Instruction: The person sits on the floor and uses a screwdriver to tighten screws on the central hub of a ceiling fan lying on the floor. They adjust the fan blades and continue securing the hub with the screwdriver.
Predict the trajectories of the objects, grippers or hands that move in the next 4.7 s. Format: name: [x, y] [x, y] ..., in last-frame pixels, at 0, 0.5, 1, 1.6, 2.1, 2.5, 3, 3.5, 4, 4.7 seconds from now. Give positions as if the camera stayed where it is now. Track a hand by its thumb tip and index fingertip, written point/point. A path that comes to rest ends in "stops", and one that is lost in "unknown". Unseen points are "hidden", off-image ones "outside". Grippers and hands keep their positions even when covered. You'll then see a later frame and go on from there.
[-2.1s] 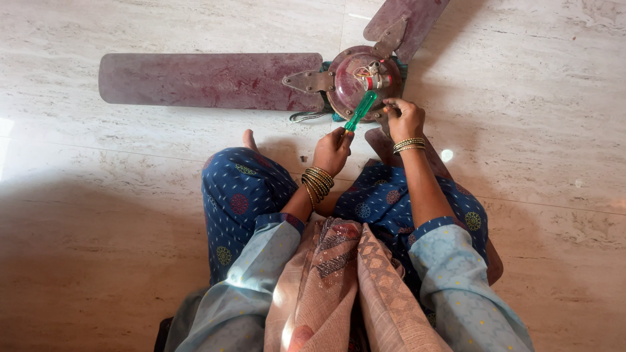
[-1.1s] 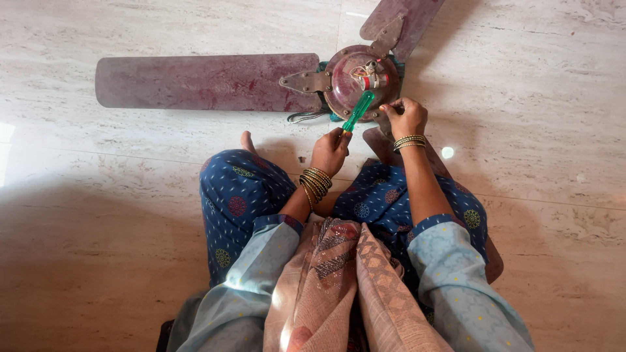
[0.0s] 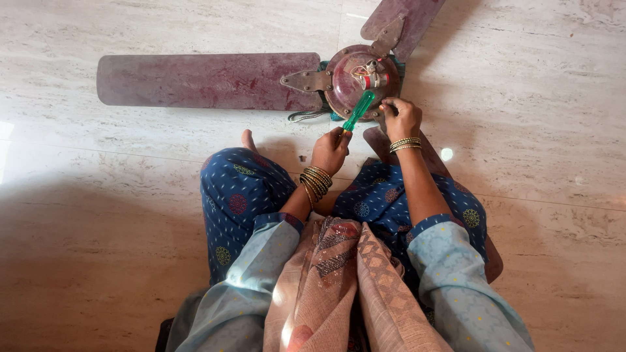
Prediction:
right hand: [383, 105]/[386, 101] [385, 105]/[387, 100] [393, 105]/[391, 101] [385, 106]/[388, 102] [387, 107]/[387, 103] [387, 107]/[387, 103] [385, 104]/[390, 104] [381, 105]/[385, 103] [397, 101]/[396, 99] [393, 104]/[390, 103]

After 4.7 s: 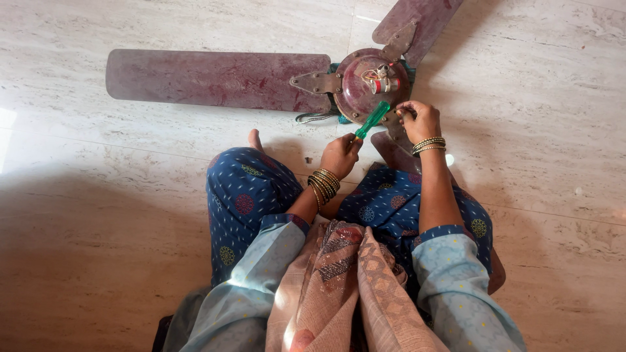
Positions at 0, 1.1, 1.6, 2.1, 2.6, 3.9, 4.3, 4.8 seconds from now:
right hand: [401, 110]/[398, 108] [395, 113]/[399, 112] [398, 110]/[399, 105] [389, 115]/[400, 113] [401, 112]/[397, 108] stops

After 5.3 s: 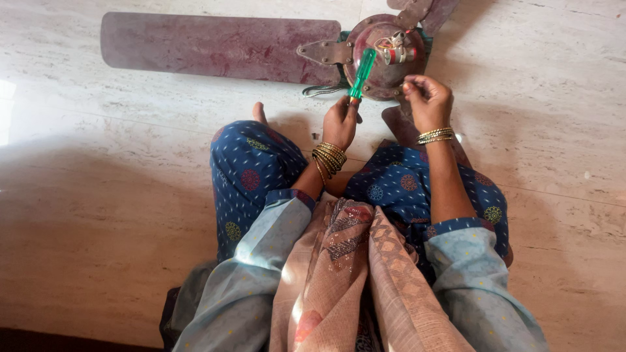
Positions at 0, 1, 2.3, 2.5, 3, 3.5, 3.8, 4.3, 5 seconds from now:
green-handled screwdriver: [357, 90] [323, 99] [348, 107] stops
left hand: [356, 100]/[358, 102] [323, 111]/[331, 109] [348, 119]/[350, 124] stops
right hand: [407, 84]/[407, 80] [341, 124]/[339, 121] [412, 77]/[408, 74] [411, 78]/[407, 74] [409, 77]/[410, 74] [409, 75]/[408, 72] [404, 74]/[410, 74] [404, 76]/[411, 77] [405, 75]/[408, 72]

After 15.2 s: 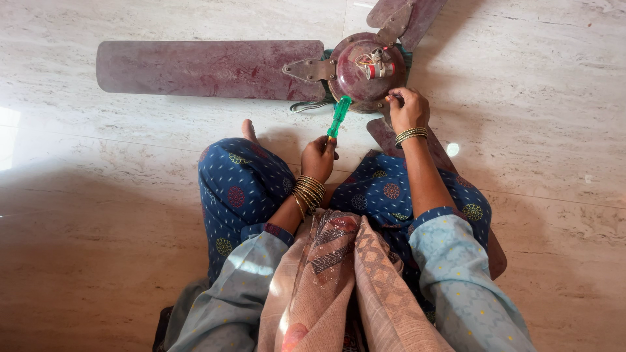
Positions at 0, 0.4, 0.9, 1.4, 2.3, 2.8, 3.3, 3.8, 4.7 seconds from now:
green-handled screwdriver: [334, 129] [334, 129] [335, 130] [313, 125] [383, 118] [426, 97] [298, 140] [286, 106] [322, 108]
small metal screw: hidden hidden hidden [338, 146] [338, 146] [338, 146] hidden hidden [397, 87]
left hand: [335, 139]/[336, 146] [335, 139]/[336, 145] [335, 140]/[336, 145] [315, 131]/[319, 130] [337, 144]/[327, 152] [338, 170]/[327, 177] [301, 125]/[309, 121] [287, 85]/[299, 88] [332, 99]/[335, 102]
right hand: [389, 97]/[393, 95] [390, 96]/[393, 93] [395, 99]/[390, 92] [358, 124]/[358, 119] [388, 120]/[383, 110] [427, 100]/[423, 98] [324, 145]/[321, 137] [339, 146]/[331, 139] [403, 88]/[400, 83]

